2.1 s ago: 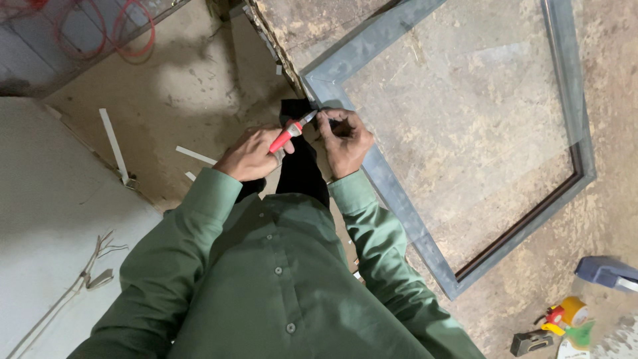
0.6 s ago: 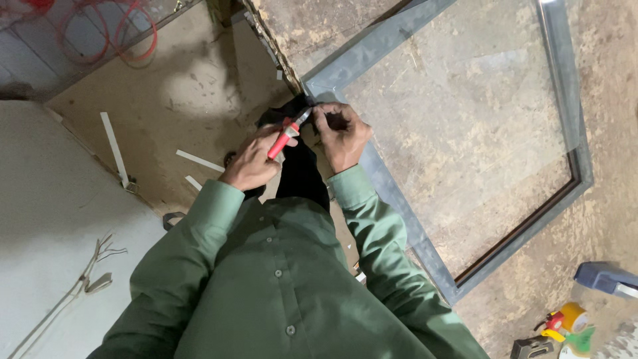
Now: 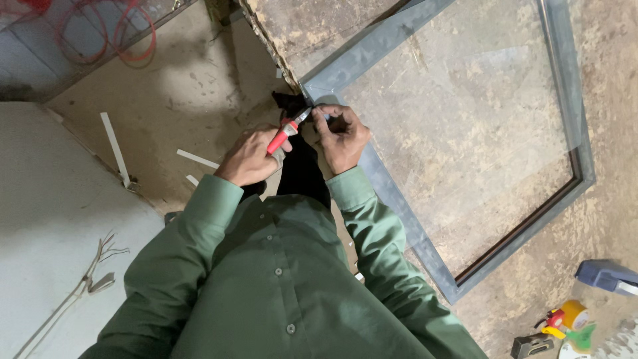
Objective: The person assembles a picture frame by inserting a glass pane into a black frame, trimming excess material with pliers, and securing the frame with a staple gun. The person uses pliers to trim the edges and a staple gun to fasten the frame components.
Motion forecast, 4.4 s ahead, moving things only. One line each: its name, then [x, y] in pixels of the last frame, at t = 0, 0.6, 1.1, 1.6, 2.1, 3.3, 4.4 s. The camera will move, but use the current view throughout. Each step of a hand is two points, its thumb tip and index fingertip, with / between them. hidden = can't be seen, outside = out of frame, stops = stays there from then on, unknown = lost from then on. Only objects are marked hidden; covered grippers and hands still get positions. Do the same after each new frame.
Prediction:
red-handled pliers: [288, 131] [279, 154] [280, 130] [284, 123] [279, 127] [279, 117] [218, 154]
black cloth strip: [291, 103] [290, 112] [289, 105] [288, 97] [283, 99] [286, 90] [264, 102]
left hand: [269, 155]/[284, 147] [256, 175]/[276, 162] [261, 161]/[283, 139] [261, 149]/[280, 137] [255, 154]/[281, 133] [258, 143]/[275, 133] [213, 184]/[228, 153]
right hand: [317, 111]/[326, 109] [311, 133]/[316, 131] [312, 104]/[318, 102] [313, 104]/[321, 101] [309, 112]/[312, 107] [311, 98]/[317, 94] [260, 120]/[263, 116]

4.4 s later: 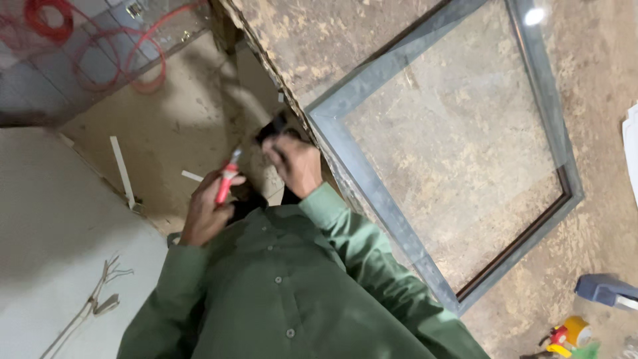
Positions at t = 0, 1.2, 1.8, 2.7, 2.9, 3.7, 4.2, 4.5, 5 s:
red-handled pliers: [228, 177] [98, 60] outside hidden hidden hidden outside stops
black cloth strip: [272, 130] outside hidden hidden hidden hidden outside stops
clear glass pane: [449, 145] [449, 145] [449, 145] [449, 145] [449, 145] [441, 149] [424, 147] [436, 106] [450, 141]
left hand: [223, 205]/[237, 175] [122, 117]/[110, 69] [143, 1]/outside unknown
right hand: [268, 145]/[271, 141] outside outside [351, 250]/[361, 260] [364, 286]/[375, 295] [491, 206]/[500, 200] [504, 193]/[529, 168] [456, 219]/[486, 212] [411, 242]/[432, 254]

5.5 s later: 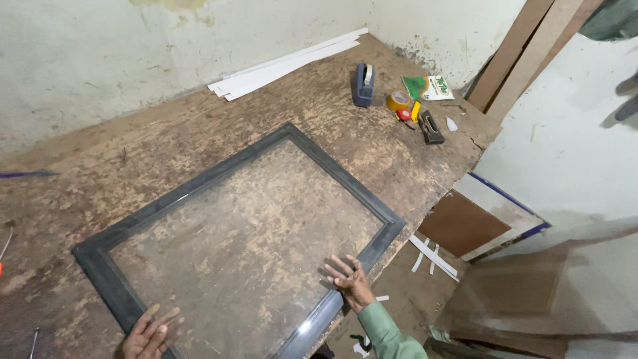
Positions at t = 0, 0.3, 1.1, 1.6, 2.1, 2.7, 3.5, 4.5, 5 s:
clear glass pane: [239, 254] [240, 252] [240, 250] [255, 256] [261, 253] [276, 248] [257, 241] stops
black picture frame: [239, 254] [239, 254] [239, 254] [257, 255] [264, 252] [281, 246] [253, 248] [258, 241] [258, 241]
orange air blow gun: [3, 261] [3, 261] [3, 261] [3, 261] [3, 261] [3, 261] [3, 261] [3, 261] outside
left hand: [167, 314]/[162, 289] [168, 320]/[162, 299] [168, 323]/[149, 309] [179, 313]/[156, 306] [130, 306]/[116, 298] outside/[125, 351] outside outside unknown
right hand: [335, 280]/[345, 250] [335, 280]/[346, 251] [337, 275]/[355, 260] [337, 279]/[355, 254] [343, 277]/[360, 254] [344, 276]/[358, 256] outside/[156, 347] outside outside

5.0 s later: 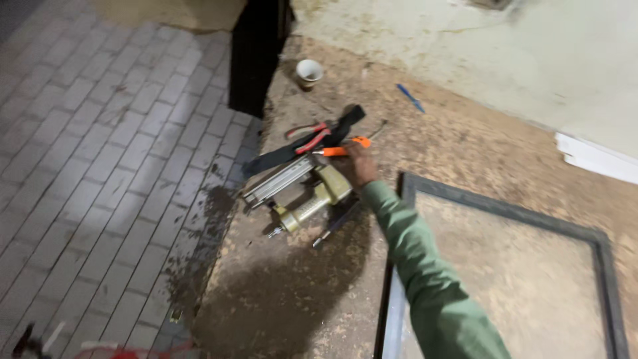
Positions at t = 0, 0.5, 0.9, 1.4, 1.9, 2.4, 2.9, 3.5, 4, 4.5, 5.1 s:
red air hose: [143, 351] outside outside outside outside outside outside outside outside outside outside
orange air blow gun: [349, 148] [353, 149] [365, 239] outside outside outside outside outside outside outside outside
right hand: [326, 153]/[332, 127] [354, 151]/[348, 138] [375, 273]/[369, 247] outside outside outside outside outside outside outside outside

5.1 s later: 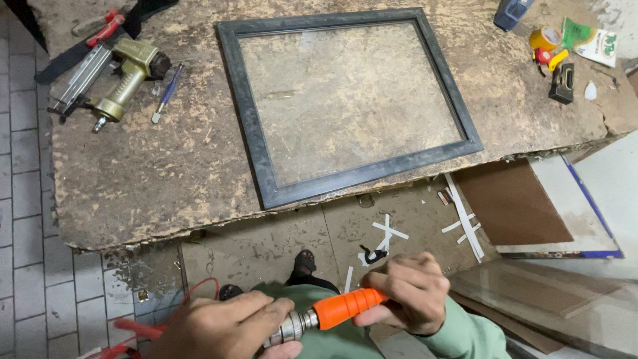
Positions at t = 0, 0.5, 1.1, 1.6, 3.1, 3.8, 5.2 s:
red air hose: [140, 331] [151, 330] [145, 333] [230, 269] [63, 142] hidden [264, 68]
orange air blow gun: [351, 304] [357, 313] [274, 299] [244, 283] [212, 116] [272, 33] [369, 102]
left hand: [291, 349]/[283, 307] [306, 353]/[297, 317] [250, 324]/[262, 290] [237, 300]/[239, 282] [201, 121]/[204, 119] [268, 36]/[249, 45] [359, 121]/[346, 117]
right hand: [355, 321]/[373, 279] [357, 332]/[380, 286] [357, 248]/[339, 221] [377, 220]/[370, 243] [320, 203]/[328, 182] [352, 191]/[383, 171] [404, 186]/[453, 162]

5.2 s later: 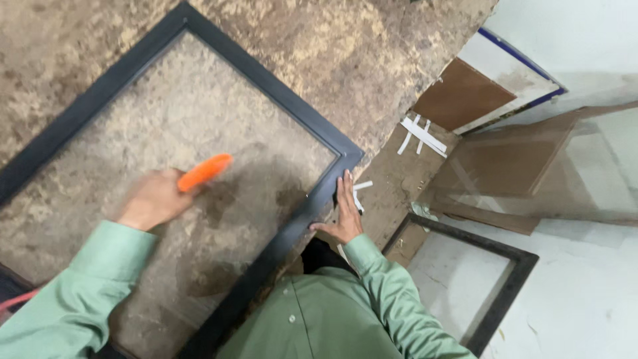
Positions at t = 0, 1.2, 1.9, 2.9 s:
red air hose: [18, 300] outside hidden outside
orange air blow gun: [204, 173] outside [68, 308] [207, 237]
left hand: [208, 211]/[194, 208] outside [58, 317]/[36, 328] [205, 255]/[195, 256]
right hand: [308, 228]/[340, 173] [292, 270]/[288, 227] [297, 264]/[290, 226] [308, 239]/[332, 183]

